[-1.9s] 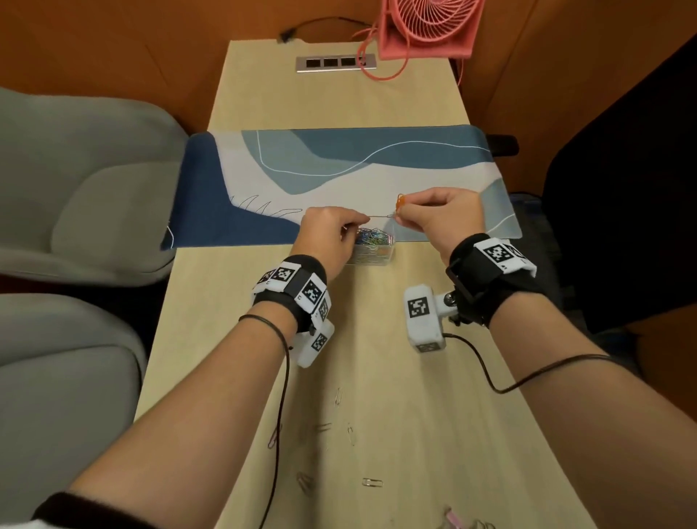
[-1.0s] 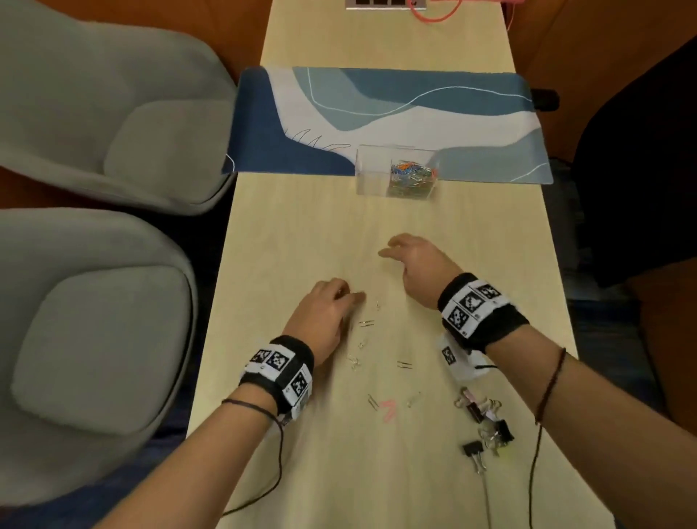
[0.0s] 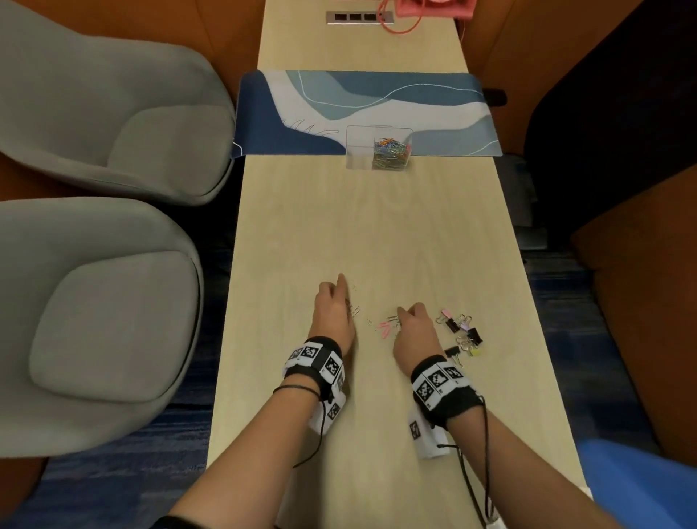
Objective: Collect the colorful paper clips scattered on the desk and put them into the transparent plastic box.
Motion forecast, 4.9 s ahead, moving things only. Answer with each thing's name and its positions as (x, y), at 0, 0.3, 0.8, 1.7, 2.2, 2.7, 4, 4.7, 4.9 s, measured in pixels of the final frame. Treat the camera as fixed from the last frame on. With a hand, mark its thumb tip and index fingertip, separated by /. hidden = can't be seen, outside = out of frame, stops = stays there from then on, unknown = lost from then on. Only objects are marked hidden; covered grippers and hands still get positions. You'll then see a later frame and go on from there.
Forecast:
small bunch of metallic paper clips: (354, 312) hidden hidden (364, 314) (351, 190) (400, 128) hidden hidden hidden
left hand: (343, 314)/(341, 276) (350, 320)/(360, 285) (357, 349)/(367, 327) (356, 322)/(362, 321) (370, 193)/(374, 189) (396, 131)/(403, 125) (346, 302)/(350, 288) (372, 325)/(374, 315) (369, 330)/(368, 330)
right hand: (409, 338)/(399, 313) (393, 345)/(388, 329) (413, 372)/(401, 353) (399, 321)/(403, 324) (448, 173)/(451, 170) (428, 118)/(430, 116) (404, 250)/(390, 248) (405, 388)/(407, 380) (396, 352)/(396, 349)

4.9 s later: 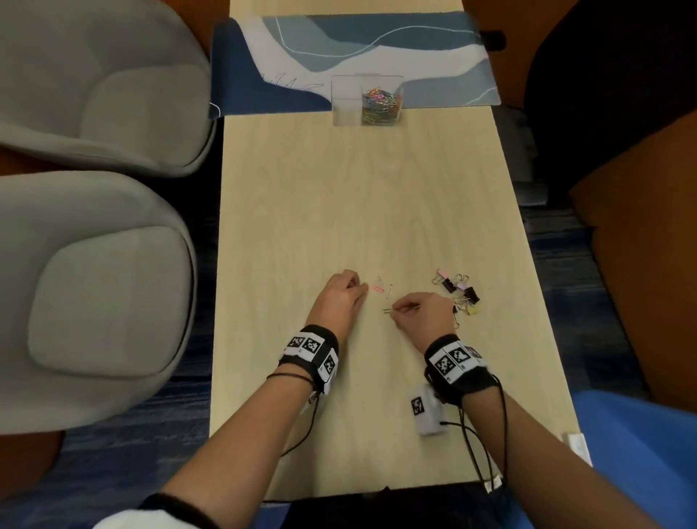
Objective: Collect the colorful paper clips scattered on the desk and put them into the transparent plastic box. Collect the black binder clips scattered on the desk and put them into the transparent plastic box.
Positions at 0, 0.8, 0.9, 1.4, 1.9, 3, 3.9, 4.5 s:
small bunch of pink paper clips: (379, 289) hidden hidden hidden (428, 225) (404, 55) (374, 88) (381, 85)
small bunch of thin paper clips: hidden (355, 287) (355, 289) (347, 266) (339, 243) (386, 77) hidden hidden
left hand: (364, 294)/(362, 294) (350, 295)/(356, 286) (350, 294)/(357, 286) (348, 282)/(351, 279) (339, 253)/(344, 244) (379, 86)/(386, 78) (361, 102)/(361, 87) (362, 130)/(373, 114)
right hand: (391, 315)/(391, 312) (404, 308)/(397, 312) (397, 302)/(389, 306) (384, 283)/(377, 287) (434, 226)/(432, 215) (407, 59)/(407, 45) (390, 81)/(379, 87) (405, 84)/(392, 80)

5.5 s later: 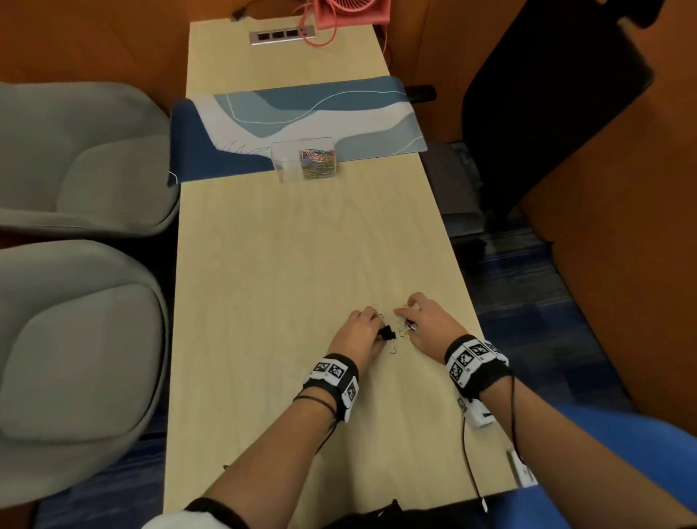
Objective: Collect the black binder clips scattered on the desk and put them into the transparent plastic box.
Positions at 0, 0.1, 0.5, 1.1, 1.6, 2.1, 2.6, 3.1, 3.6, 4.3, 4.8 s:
bunch of black and pink binder clips: (386, 332) (385, 332) (383, 322) (360, 313) (340, 305) (273, 142) (286, 157) (289, 173) stops
black binder clip: (411, 326) (411, 326) (411, 325) (409, 321) (385, 264) (329, 130) (314, 133) (289, 149) (294, 158) (295, 167) (295, 167)
left hand: (383, 339)/(382, 325) (384, 339)/(381, 326) (384, 328)/(390, 314) (363, 324)/(365, 315) (344, 311)/(343, 302) (279, 141)/(270, 136) (292, 152)/(288, 144) (266, 168)/(267, 157) (272, 187)/(271, 170) (407, 352)/(395, 311) (380, 337)/(380, 326)
right hand: (412, 332)/(398, 313) (409, 332)/(402, 321) (405, 335)/(411, 329) (412, 324)/(405, 325) (385, 271)/(386, 267) (324, 133)/(326, 129) (310, 134)/(308, 130) (286, 147)/(280, 148) (296, 151)/(287, 148) (420, 334)/(413, 314) (401, 338)/(404, 325)

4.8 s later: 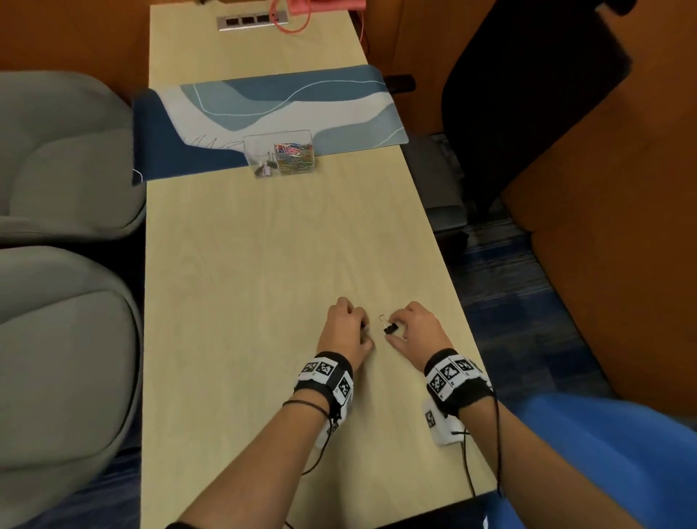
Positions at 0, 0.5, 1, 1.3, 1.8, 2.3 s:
bunch of black and yellow binder clips: (365, 328) (350, 316) (312, 278) (245, 161) (261, 146) hidden
black binder clip: (390, 327) (380, 319) (327, 209) (274, 124) (264, 125) (265, 145)
left hand: (366, 339)/(365, 328) (345, 322)/(353, 311) (316, 283)/(318, 276) (252, 161)/(246, 153) (265, 139)/(260, 139) (259, 145)/(259, 153)
right hand: (388, 339)/(390, 325) (384, 324)/(378, 322) (323, 214)/(326, 215) (277, 117)/(274, 120) (264, 122)/(272, 119) (266, 137)/(267, 138)

